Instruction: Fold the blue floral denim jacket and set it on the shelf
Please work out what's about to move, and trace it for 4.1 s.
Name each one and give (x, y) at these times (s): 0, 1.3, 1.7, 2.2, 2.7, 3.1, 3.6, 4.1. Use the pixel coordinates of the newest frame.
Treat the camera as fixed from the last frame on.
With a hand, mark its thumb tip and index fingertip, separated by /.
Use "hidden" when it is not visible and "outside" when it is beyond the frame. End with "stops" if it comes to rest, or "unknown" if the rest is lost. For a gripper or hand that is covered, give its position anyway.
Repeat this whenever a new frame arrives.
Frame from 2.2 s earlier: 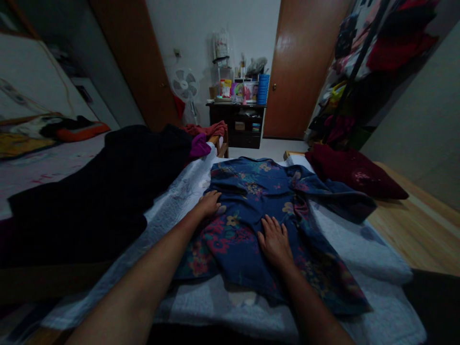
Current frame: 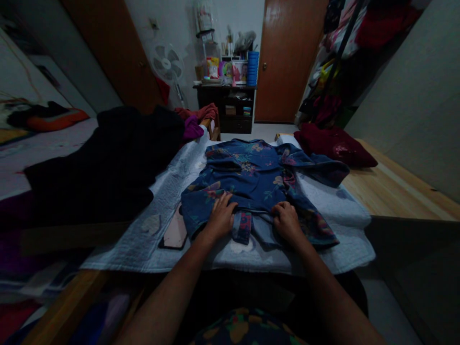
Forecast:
left hand: (231, 215)/(238, 207) (230, 228)/(241, 221) (240, 238)/(248, 235) (234, 245)/(241, 242) (229, 231)/(231, 225) (224, 227)/(231, 226) (220, 239)/(225, 226) (217, 231)/(227, 223)
right hand: (278, 217)/(271, 212) (257, 237)/(250, 228) (252, 248)/(249, 251) (248, 234)/(241, 226) (246, 237)/(240, 221) (245, 238)/(240, 221) (246, 238)/(240, 221) (242, 229)/(241, 220)

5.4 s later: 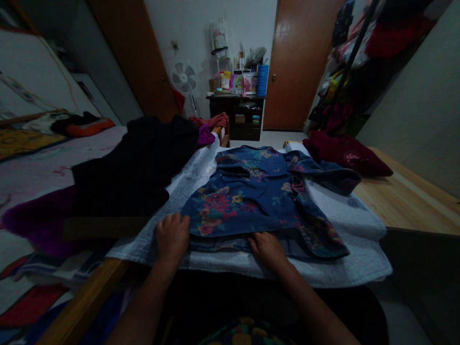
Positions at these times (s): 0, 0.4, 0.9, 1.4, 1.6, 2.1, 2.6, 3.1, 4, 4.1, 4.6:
left hand: (183, 225)/(186, 226) (243, 249)/(252, 234) (252, 238)/(260, 234) (251, 236)/(256, 237) (245, 239)/(252, 240) (258, 244)/(253, 245) (262, 246)/(261, 246) (267, 214)/(268, 206) (274, 214)/(271, 210) (274, 199)/(273, 198) (271, 197)/(267, 186)
right hand: (250, 239)/(247, 234) (257, 258)/(249, 242) (293, 246)/(286, 242) (297, 252)/(288, 243) (307, 254)/(295, 247) (335, 231)/(330, 227) (333, 221)/(330, 227) (320, 207)/(324, 207) (311, 184)/(315, 181) (311, 178)/(313, 165) (320, 166)/(329, 155)

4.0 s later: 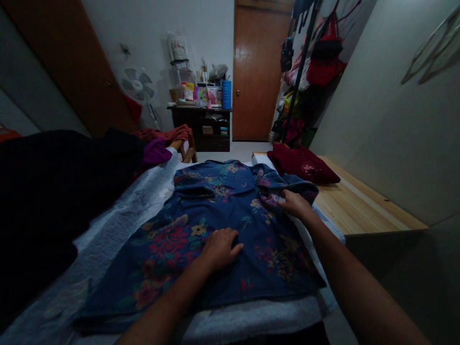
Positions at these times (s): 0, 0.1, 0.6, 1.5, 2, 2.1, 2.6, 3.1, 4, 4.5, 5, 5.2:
left hand: (241, 244)/(238, 238) (241, 225)/(240, 222) (239, 219)/(234, 206) (236, 215)/(229, 203) (237, 220)/(234, 206) (240, 222)/(240, 210) (262, 232)/(258, 215) (268, 228)/(269, 218) (286, 253)/(277, 227) (283, 285)/(282, 256) (249, 272)/(248, 246) (252, 275)/(249, 248)
right hand: (277, 201)/(281, 197) (276, 194)/(277, 180) (283, 180)/(290, 169) (272, 176)/(276, 176) (270, 188)/(276, 181) (272, 190)/(275, 185) (275, 204)/(278, 195) (283, 220)/(289, 212) (298, 244)/(298, 244) (305, 264)/(301, 248) (308, 256)/(308, 241) (288, 251)/(285, 236)

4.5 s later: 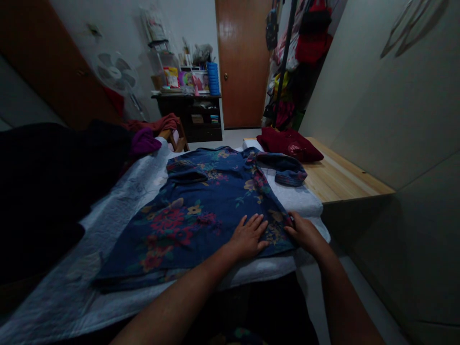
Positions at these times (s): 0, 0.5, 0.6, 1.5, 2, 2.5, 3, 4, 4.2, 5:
left hand: (269, 244)/(269, 223) (240, 238)/(238, 218) (243, 240)/(240, 220) (250, 244)/(249, 224) (150, 228)/(152, 218) unknown
right hand: (287, 227)/(284, 216) (288, 220)/(290, 209) (271, 216)/(269, 206) (261, 221)/(256, 213) (288, 220)/(286, 224) (290, 219)/(289, 224) (293, 218)/(292, 223) (247, 236)/(248, 220) (249, 235)/(252, 218) (249, 235)/(252, 218)

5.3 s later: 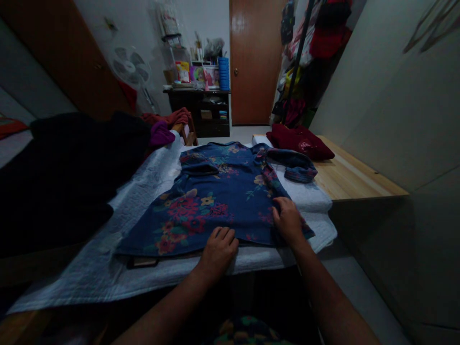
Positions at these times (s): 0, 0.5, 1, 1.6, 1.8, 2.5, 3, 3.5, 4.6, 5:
left hand: (235, 245)/(236, 246) (232, 249)/(232, 251) (233, 250)/(234, 252) (232, 251)/(233, 253) (231, 250)/(235, 251) (231, 253)/(239, 246) (216, 255)/(217, 241) (206, 232)/(205, 216) (207, 212)/(206, 200) (230, 225)/(232, 212)
right hand: (273, 208)/(271, 200) (281, 201)/(283, 192) (267, 199)/(265, 188) (250, 200)/(256, 190) (250, 201)/(257, 190) (250, 221)/(250, 209) (210, 199)/(212, 188) (210, 197)/(212, 189) (217, 215)/(216, 202) (241, 209)/(242, 197)

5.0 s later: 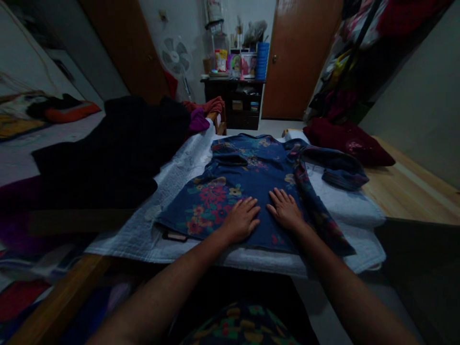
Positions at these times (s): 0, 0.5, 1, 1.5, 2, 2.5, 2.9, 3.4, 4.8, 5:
left hand: (256, 221)/(259, 207) (258, 226)/(252, 203) (239, 187)/(235, 182) (233, 171)/(223, 166) (224, 160)/(216, 146) (212, 151)/(212, 146) (212, 165)/(209, 162) (212, 163)/(209, 161) (209, 158)/(205, 155) (226, 165)/(224, 160)
right hand: (268, 206)/(270, 193) (254, 198)/(254, 188) (241, 172)/(244, 168) (244, 173)/(244, 167) (247, 172)/(245, 169) (247, 172)/(244, 169) (246, 172)/(244, 169) (246, 172)/(244, 169) (246, 172)/(249, 164) (247, 170)/(252, 164)

